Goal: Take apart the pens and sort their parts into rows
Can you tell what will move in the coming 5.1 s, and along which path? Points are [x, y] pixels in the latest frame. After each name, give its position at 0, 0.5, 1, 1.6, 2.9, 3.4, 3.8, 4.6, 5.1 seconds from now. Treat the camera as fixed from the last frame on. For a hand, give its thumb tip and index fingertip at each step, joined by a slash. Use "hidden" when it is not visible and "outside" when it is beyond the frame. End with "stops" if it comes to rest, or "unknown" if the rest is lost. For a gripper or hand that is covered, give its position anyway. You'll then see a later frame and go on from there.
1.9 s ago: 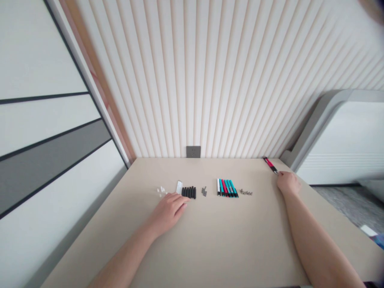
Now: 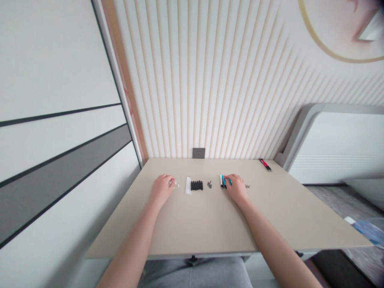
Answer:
black pen grip section: [202, 185] [202, 185] [202, 185] [202, 185] [204, 186] [210, 185] [208, 182] stops
left hand: [174, 181]/[175, 182] [179, 186]/[180, 185] stops
right hand: [227, 179]/[223, 179] [221, 182]/[219, 182] [220, 182]/[218, 182] [224, 181]/[221, 182] [205, 192]/[202, 180] [211, 188]/[204, 181] [212, 187]/[205, 181] [209, 187]/[206, 185] [210, 187]/[206, 186]

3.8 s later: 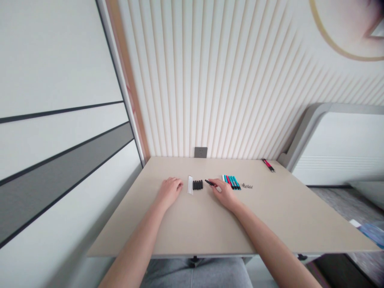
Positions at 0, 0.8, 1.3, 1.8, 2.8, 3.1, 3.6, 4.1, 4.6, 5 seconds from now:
black pen grip section: [210, 182] [209, 183] [208, 184] [208, 184] [208, 186] [208, 187] [207, 189] [207, 190] [208, 191] [207, 195]
left hand: [181, 187]/[182, 187] [181, 186]/[183, 186] [181, 187]/[182, 186] [190, 190]/[188, 190] [186, 188]/[185, 190] [186, 187]/[185, 189] [186, 187]/[185, 189] [186, 187]/[185, 190] [205, 193]/[207, 192] [210, 202]/[208, 198]
right hand: [214, 187]/[207, 181] [212, 187]/[208, 185] [212, 187]/[208, 186] [213, 187]/[209, 186] [212, 188]/[208, 186] [211, 189]/[208, 187] [210, 191]/[208, 190] [214, 186]/[211, 187] stops

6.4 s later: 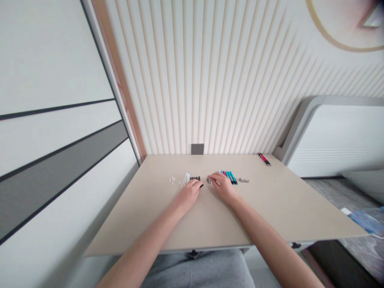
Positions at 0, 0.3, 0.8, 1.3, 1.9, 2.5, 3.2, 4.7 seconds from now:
black pen grip section: [201, 186] [198, 184] [199, 185] [192, 176] [182, 173] [186, 176] [186, 177] [194, 184]
white ink refill: [189, 183] [189, 183] [189, 183] [189, 183] [189, 183] [191, 191] [197, 195] [205, 183]
small metal pen tip: [208, 177] [205, 181] [204, 184] hidden hidden hidden hidden hidden
left hand: [199, 189]/[206, 184] [199, 187]/[203, 180] [200, 187]/[204, 181] [192, 179]/[193, 173] [183, 175]/[184, 172] [187, 178]/[189, 175] [188, 179]/[189, 175] [195, 186]/[199, 184]
right hand: [212, 179]/[207, 178] [207, 182]/[206, 180] [205, 185]/[203, 184] [204, 184]/[200, 179] [194, 197]/[190, 195] [194, 204]/[193, 203] [199, 206]/[201, 205] [213, 182]/[211, 185]

